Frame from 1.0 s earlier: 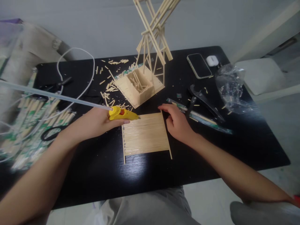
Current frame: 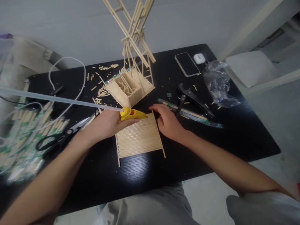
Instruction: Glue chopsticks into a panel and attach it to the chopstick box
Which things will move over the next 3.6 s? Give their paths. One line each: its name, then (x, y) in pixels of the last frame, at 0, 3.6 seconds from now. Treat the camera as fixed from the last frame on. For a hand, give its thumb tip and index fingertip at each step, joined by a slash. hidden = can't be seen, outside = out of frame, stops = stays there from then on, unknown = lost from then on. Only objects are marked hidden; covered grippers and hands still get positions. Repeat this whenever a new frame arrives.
yellow hot glue gun: (132, 114) (109, 119)
left hand: (138, 120)/(135, 119) (114, 125)/(111, 125)

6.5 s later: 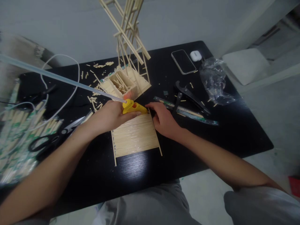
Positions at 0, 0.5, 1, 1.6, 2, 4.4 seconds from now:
yellow hot glue gun: (134, 107) (108, 110) (85, 118) (88, 118) (91, 117) (125, 109)
left hand: (139, 113)/(129, 117) (116, 118)/(103, 121) (93, 125)/(82, 128) (95, 124)/(85, 129) (97, 123)/(77, 133) (131, 115)/(125, 118)

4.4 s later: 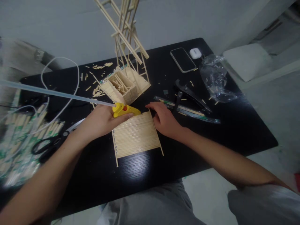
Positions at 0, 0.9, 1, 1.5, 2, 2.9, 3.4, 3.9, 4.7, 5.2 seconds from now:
yellow hot glue gun: (125, 110) (134, 107) (134, 107) hidden hidden (88, 126) (89, 127) (91, 125) (90, 123) (90, 144)
left hand: (131, 115)/(125, 118) (141, 112)/(130, 118) (142, 111)/(129, 117) unknown
right hand: (157, 117)/(145, 109) (157, 118)/(145, 108) (157, 117)/(145, 108) (158, 117)/(145, 108) (158, 117)/(146, 108) (158, 116)/(146, 108) (158, 116)/(146, 108) (157, 115)/(146, 108) (151, 112)/(145, 107) (150, 114)/(146, 108)

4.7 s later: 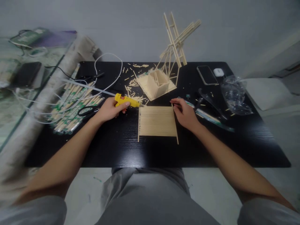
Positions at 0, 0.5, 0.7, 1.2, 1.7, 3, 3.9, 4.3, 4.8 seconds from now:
yellow hot glue gun: (126, 101) (122, 116) (125, 117) (126, 119) (125, 119) (127, 121) (128, 108) stops
left hand: (131, 103)/(125, 108) (124, 123)/(124, 121) (127, 124)/(124, 123) (130, 124)/(124, 122) (130, 126)/(123, 123) (131, 127)/(125, 125) (132, 112)/(129, 115) stops
right hand: (174, 107)/(170, 102) (173, 108)/(170, 103) (173, 108)/(170, 102) (174, 109)/(170, 102) (174, 109)/(170, 102) (175, 109)/(170, 103) (173, 109)/(167, 104) (176, 107)/(169, 103) (181, 108)/(169, 104)

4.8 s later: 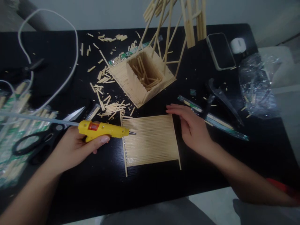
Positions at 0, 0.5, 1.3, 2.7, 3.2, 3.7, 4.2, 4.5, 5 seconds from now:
yellow hot glue gun: (102, 130) (105, 131) (105, 131) (79, 133) (92, 139) (92, 140) (93, 137) (94, 139) (93, 142)
left hand: (108, 137)/(106, 139) (112, 140)/(109, 138) (111, 141)/(112, 133) (84, 130)/(86, 130) (94, 137)/(92, 138) (93, 138)/(92, 140) (94, 136)/(93, 138) (94, 138)/(91, 141) unknown
right hand: (182, 117)/(166, 113) (181, 117)/(166, 113) (179, 117)/(166, 113) (177, 117)/(167, 112) stops

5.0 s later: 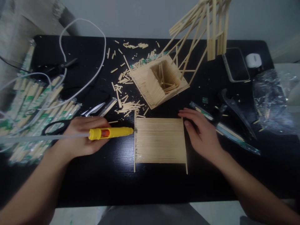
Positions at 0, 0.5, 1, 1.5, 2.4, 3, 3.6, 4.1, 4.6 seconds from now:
yellow hot glue gun: (110, 134) (110, 137) (115, 129) (115, 126) stops
right hand: (186, 121)/(178, 116) (187, 121)/(178, 116) (185, 121)/(178, 115) (183, 123)/(178, 116) (182, 123)/(177, 116) (182, 124)/(178, 117) (179, 125)/(177, 117) (183, 123)/(177, 117) (186, 122)/(177, 117)

